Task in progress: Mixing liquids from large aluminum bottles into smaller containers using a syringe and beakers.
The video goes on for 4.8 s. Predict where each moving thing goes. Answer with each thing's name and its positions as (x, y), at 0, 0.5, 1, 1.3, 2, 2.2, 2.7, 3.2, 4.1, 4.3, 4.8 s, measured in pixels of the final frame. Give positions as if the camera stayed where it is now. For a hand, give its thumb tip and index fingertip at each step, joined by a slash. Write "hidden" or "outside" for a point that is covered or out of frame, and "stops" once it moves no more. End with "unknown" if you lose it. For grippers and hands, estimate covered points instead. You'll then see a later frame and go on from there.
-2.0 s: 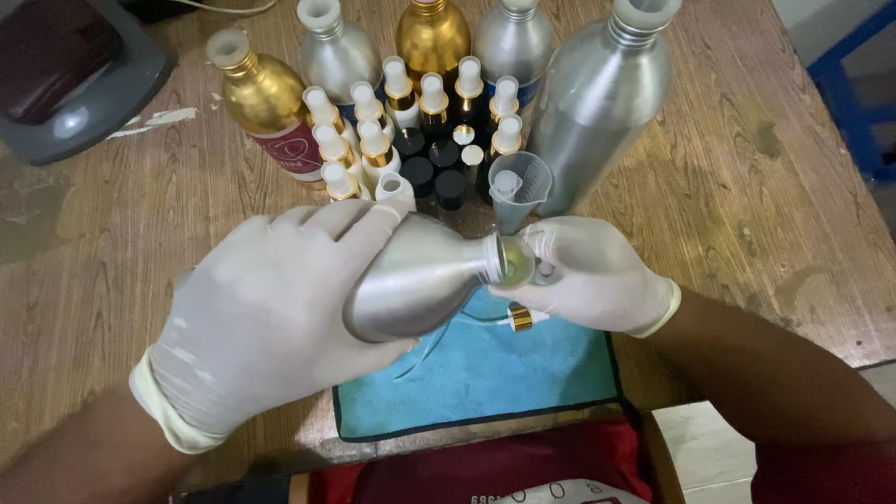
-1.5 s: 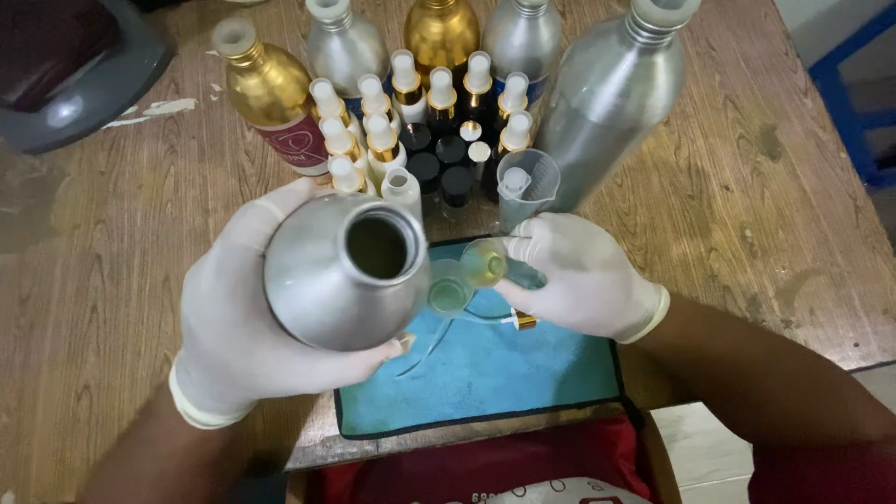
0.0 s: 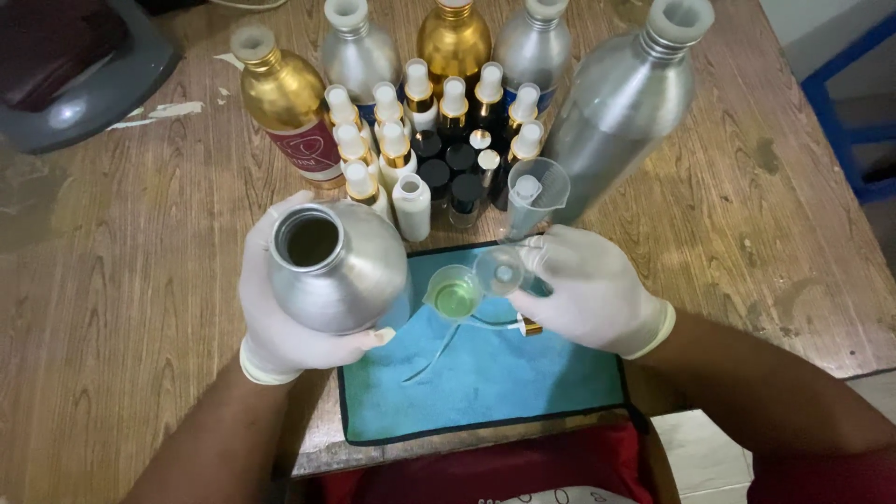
large aluminum bottle: (340, 272) (340, 271) (339, 270) (338, 272) (344, 267) (348, 269) (335, 308) (345, 319) (352, 318) (352, 325) (374, 290)
white plastic bottle cap: hidden hidden hidden hidden hidden (489, 237) (326, 255) (317, 281) (320, 272) (324, 280) (328, 265)
left hand: (383, 336)/(301, 203) (382, 334)/(302, 201) (380, 338)/(302, 209) (382, 339)/(298, 202) (386, 344)/(308, 198) (387, 348)/(315, 198) (386, 356)/(361, 218) (385, 363)/(366, 241) (373, 364)/(366, 228) (381, 364)/(367, 266) (377, 318)/(359, 223)
right hand: (497, 286)/(492, 257) (501, 297)/(494, 276) (526, 296)/(519, 258) (547, 300)/(540, 268) (595, 326)/(576, 314) (474, 276)/(496, 249) (323, 309)/(263, 218) (351, 285)/(284, 283) (324, 308)/(248, 262) (326, 315)/(262, 281) (313, 355)/(274, 141)

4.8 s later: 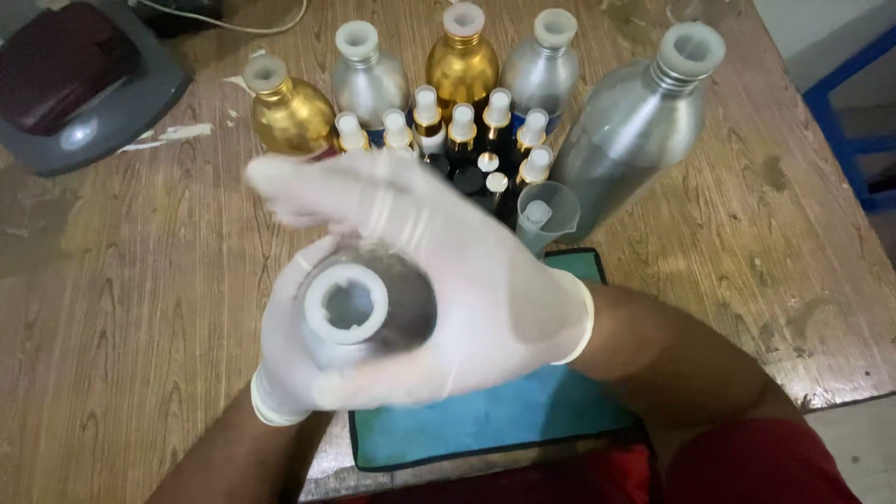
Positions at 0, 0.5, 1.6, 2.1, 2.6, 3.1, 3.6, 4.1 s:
large aluminum bottle: (381, 311) (370, 310) (373, 307) (378, 310) (371, 309) (360, 323) (366, 305) (366, 303)
white plastic bottle cap: (346, 302) (334, 294) (333, 290) (347, 297) (336, 291) (338, 293) (342, 272) (333, 274)
left hand: (385, 340)/(365, 244) (390, 386)/(383, 274) (389, 382)/(379, 240) (402, 391)/(386, 247) (394, 390)/(365, 259) (399, 386)/(385, 288) (395, 381)/(375, 238) (393, 373)/(374, 232)
right hand: (329, 388)/(297, 187) (349, 334)/(301, 266) (333, 341)/(280, 223) (346, 359)/(296, 259) (333, 344)/(271, 232) (339, 303)/(262, 259) (345, 317)/(296, 220) (339, 316)/(292, 192)

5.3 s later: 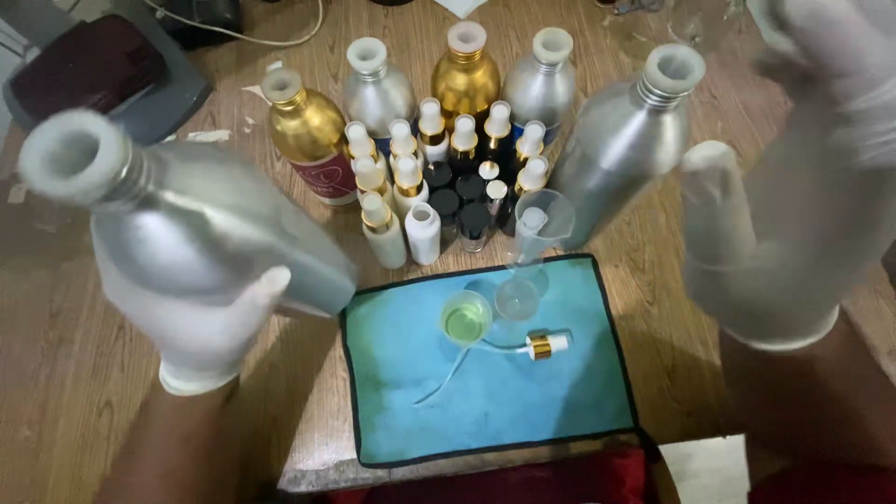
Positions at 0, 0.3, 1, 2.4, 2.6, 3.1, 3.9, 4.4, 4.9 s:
large aluminum bottle: (217, 224) (258, 194) (278, 190) (288, 183) stops
large aluminum bottle: (619, 151) (619, 151) (614, 156) (688, 273) (687, 267) (679, 279) (666, 284) hidden hidden
white plastic bottle cap: (73, 157) (167, 113) (213, 117) stops
left hand: (280, 273)/(166, 186) (314, 226)/(197, 159) (330, 216)/(224, 154) (659, 266)/(704, 245) (676, 245)/(747, 202) (781, 221)/(731, 125) (754, 213)/(748, 143) (744, 243)/(774, 132) (770, 198)/(772, 118)
right hand: (702, 173)/(770, 31) (648, 162)/(784, 66) (583, 196)/(642, 104) (647, 252)/(652, 213) (634, 280)/(644, 190) (612, 276)/(647, 299) (620, 288)/(655, 193) (612, 302)/(642, 189) (613, 293)/(645, 190)

